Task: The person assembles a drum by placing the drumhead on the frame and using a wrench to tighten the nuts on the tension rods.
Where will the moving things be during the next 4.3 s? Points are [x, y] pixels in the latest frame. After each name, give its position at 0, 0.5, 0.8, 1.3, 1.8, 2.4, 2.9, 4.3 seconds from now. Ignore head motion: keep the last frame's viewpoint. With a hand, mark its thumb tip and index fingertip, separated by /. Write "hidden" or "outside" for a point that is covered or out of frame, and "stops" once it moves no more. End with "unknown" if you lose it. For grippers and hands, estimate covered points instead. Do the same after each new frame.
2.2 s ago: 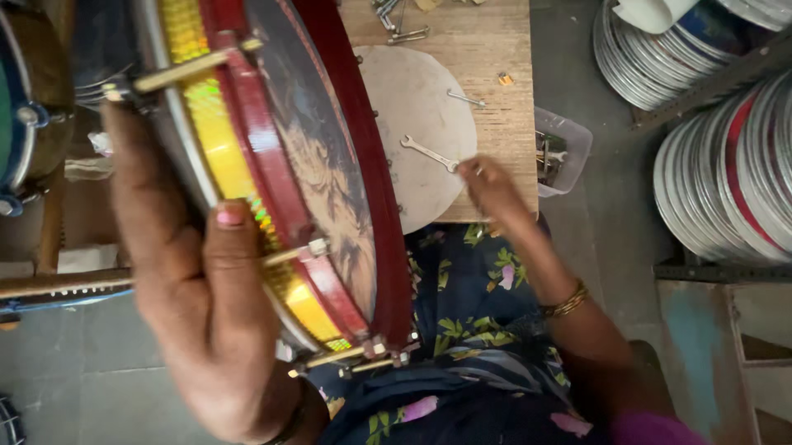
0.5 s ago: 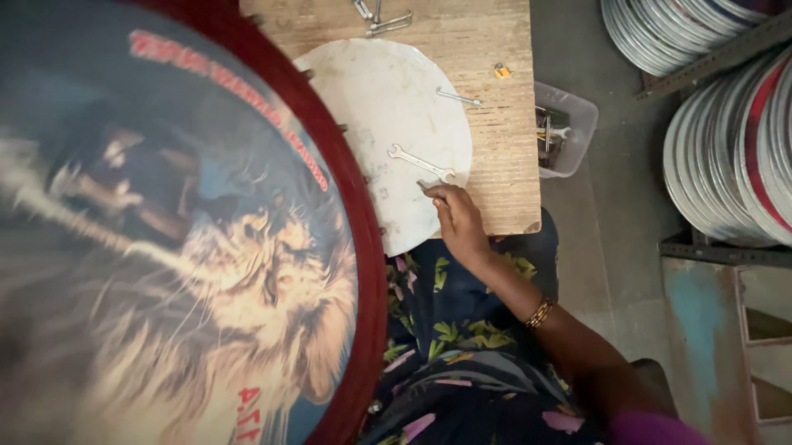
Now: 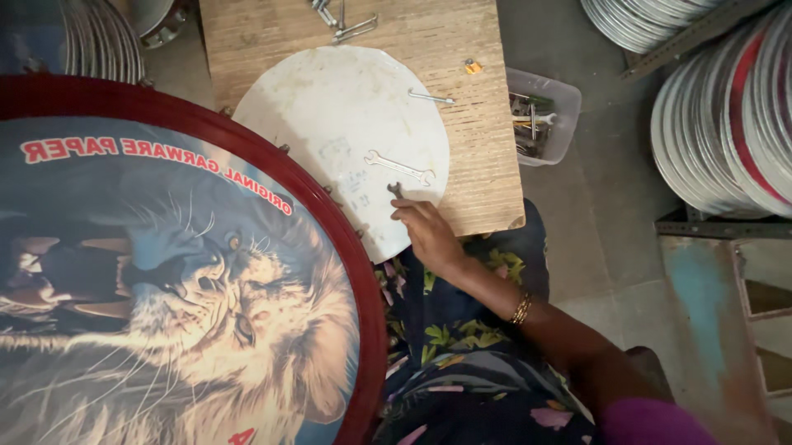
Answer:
red and yellow drum with lion print: hidden hidden [129, 254] [108, 273] [171, 334] [214, 394] [224, 407] [220, 421]
dark open-ended wrench: [403, 208] [400, 148] [400, 148] [400, 148] hidden hidden hidden hidden
small metal nut: [469, 63] [469, 63] [469, 63] [420, 119] [327, 226] [376, 282] [384, 275] [391, 282]
right hand: [406, 223]/[396, 215] [467, 110]/[450, 75] [475, 101]/[461, 85] [450, 79]/[442, 70] [298, 257]/[281, 223] [345, 357]/[354, 319] [346, 384]/[369, 291] [368, 328]/[369, 310]

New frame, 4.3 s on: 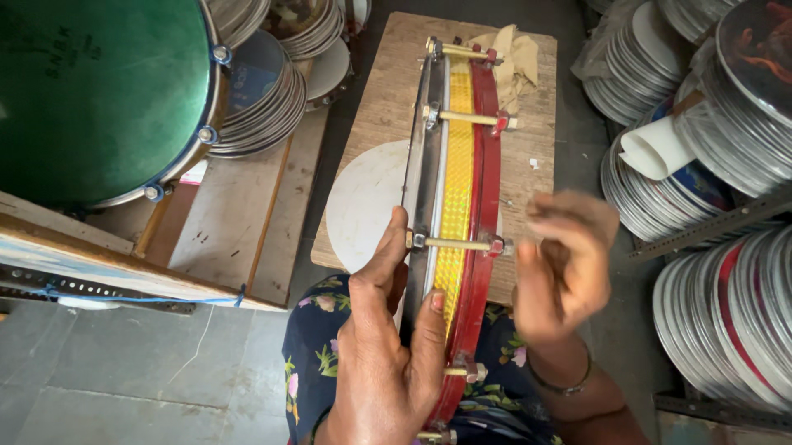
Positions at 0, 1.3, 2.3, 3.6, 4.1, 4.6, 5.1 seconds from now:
silver open-ended wrench: hidden hidden hidden hidden [551, 180] [659, 286] [660, 327]
small metal nut: [507, 247] [513, 244] hidden [500, 253] [501, 236] [509, 244] [542, 266]
left hand: [432, 293]/[393, 230] [435, 292]/[396, 228] [430, 294]/[383, 240] [427, 306]/[383, 224] [426, 290]/[381, 204] [435, 297]/[389, 213] [452, 321]/[408, 233]
right hand: [522, 237]/[529, 225] [508, 254]/[517, 227] [495, 242]/[501, 247] [465, 212]/[469, 216] [552, 161]/[550, 145] [655, 287]/[725, 268] [590, 320]/[670, 318]

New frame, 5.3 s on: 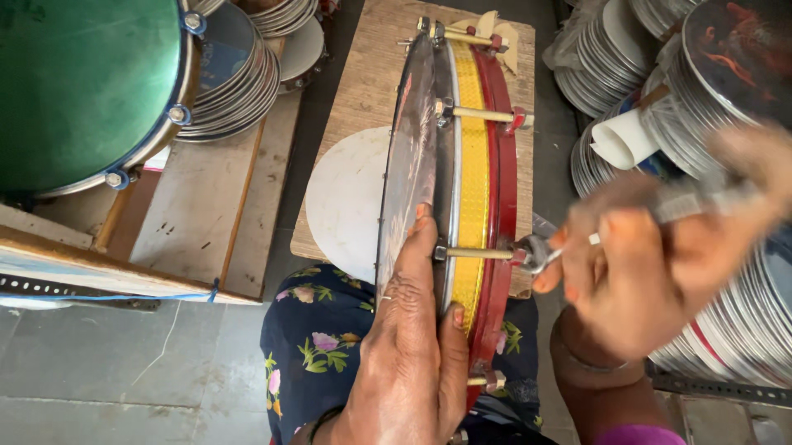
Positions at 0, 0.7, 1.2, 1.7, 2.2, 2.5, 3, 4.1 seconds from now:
red and yellow drum with lion print: [452, 222] [446, 221] [452, 228] [432, 230] [434, 233] [430, 233] [437, 235] [435, 238]
silver open-ended wrench: [637, 220] [639, 292] [588, 233] [643, 324] [540, 245] [600, 271] [618, 382] [657, 362]
small metal nut: [528, 256] [524, 245] [534, 298] [506, 300] [513, 320] [502, 319] [514, 320] [511, 329]
left hand: [447, 310]/[411, 222] [448, 302]/[403, 216] [455, 344]/[419, 272] [432, 354]/[383, 280] [433, 368]/[390, 303] [422, 368]/[380, 304] [435, 368]/[393, 299] [437, 379]/[399, 313]
right hand: [613, 222]/[699, 158] [674, 314]/[748, 289] [607, 183]/[605, 150] [650, 329]/[659, 318] [517, 231]/[525, 208] [612, 260]/[623, 224] [584, 395]/[607, 392] [616, 335]/[623, 329]

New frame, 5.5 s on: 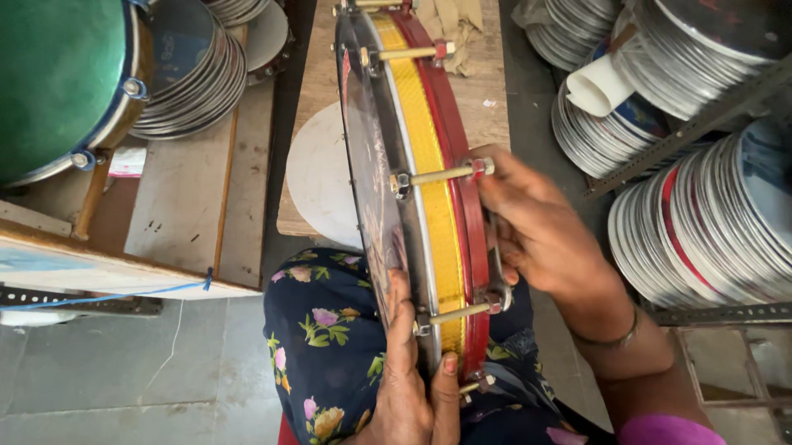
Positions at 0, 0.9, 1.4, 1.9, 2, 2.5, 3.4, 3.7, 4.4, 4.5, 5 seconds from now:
silver open-ended wrench: [494, 247] [611, 367] [568, 262] [577, 262] [592, 279] [639, 321] [513, 269] [630, 285] [590, 357] [592, 292] [597, 248]
small metal nut: [502, 300] [511, 317] [509, 311] [505, 306] [509, 312] [516, 316] [516, 311] [515, 315] [515, 322] [513, 320] [503, 319]
left hand: [443, 351]/[400, 299] [448, 365]/[402, 311] [449, 362]/[409, 311] [447, 361]/[402, 308] [448, 363]/[403, 310] [452, 368]/[410, 313] [451, 364]/[409, 311] [450, 366]/[408, 313] [452, 370]/[410, 321] [450, 369]/[408, 320] [442, 364]/[397, 315]
right hand: [496, 173]/[472, 163] [589, 384]/[603, 379] [599, 244]/[587, 240] [612, 224]/[603, 212] [608, 239]/[606, 222] [625, 295]/[619, 305] [492, 205]/[471, 193] [622, 275]/[653, 286] [574, 357]/[580, 363] [576, 287]/[583, 296] [636, 213]/[629, 214]

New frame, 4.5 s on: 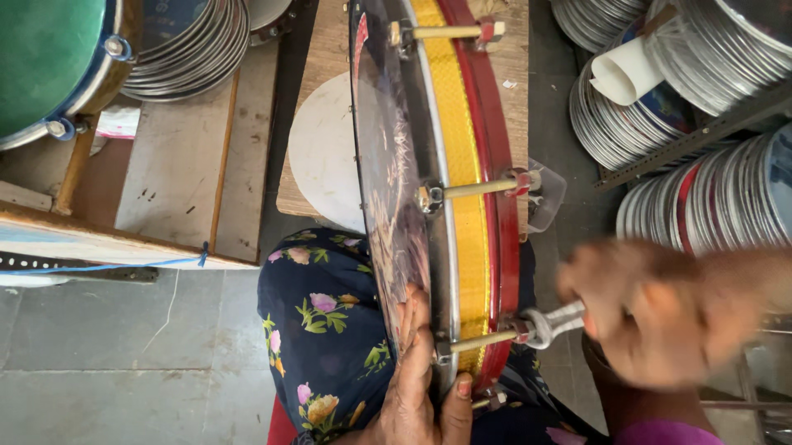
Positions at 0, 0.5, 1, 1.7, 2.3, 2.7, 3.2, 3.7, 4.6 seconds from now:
silver open-ended wrench: [619, 305] [631, 260] [594, 405] [531, 250] [602, 392] [573, 267] [517, 326] [538, 259] [535, 358]
small metal nut: [530, 329] [517, 326] [525, 329] [527, 325] [527, 330] [526, 329] [518, 325] [522, 325] [510, 306]
left hand: [457, 373]/[417, 323] [449, 367]/[405, 316] [455, 373]/[413, 320] [455, 373]/[415, 321] [456, 374]/[417, 320] [456, 376]/[418, 325] [452, 372]/[410, 319] [449, 369]/[405, 318] [453, 358]/[399, 300]
right hand: [601, 299]/[609, 309] [679, 225]/[672, 226] [561, 417]/[577, 401] [510, 232]/[493, 218] [579, 402]/[590, 387] [566, 241]/[575, 221] [478, 329]/[467, 280] [550, 204]/[520, 204] [531, 415]/[535, 403]

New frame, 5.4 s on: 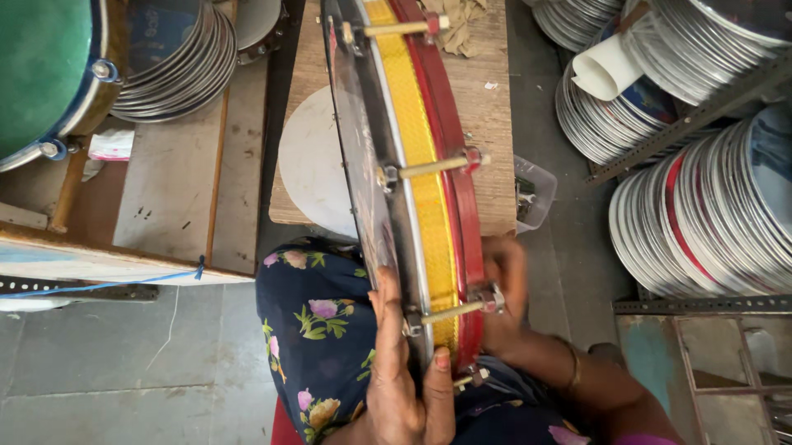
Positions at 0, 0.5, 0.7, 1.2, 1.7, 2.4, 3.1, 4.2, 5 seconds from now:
red and yellow drum with lion print: [412, 183] [405, 180] [411, 174] [405, 174] [411, 165] [407, 169] [413, 175] [417, 194] [395, 180]
silver open-ended wrench: [497, 297] [576, 346] [590, 304] [507, 198] [516, 328] [564, 211] [488, 218] [498, 229] [461, 149]
small metal nut: [495, 300] [495, 291] [500, 285] [498, 282] [487, 272] [500, 278] [484, 275] [504, 330] hidden
left hand: [438, 352]/[376, 296] [438, 343]/[379, 291] [438, 342]/[377, 285] [435, 341]/[376, 280] [433, 327]/[371, 274] [431, 339]/[375, 288] [429, 330]/[370, 277] [432, 297]/[357, 191] [410, 195]/[330, 80]
right hand: [484, 270]/[484, 254] [576, 374]/[620, 366] [600, 273]/[654, 257] [498, 105]/[510, 90] [510, 368]/[525, 359] [582, 108]/[605, 87] [465, 143]/[462, 135] [475, 174]/[440, 161] [402, 76]/[364, 70]

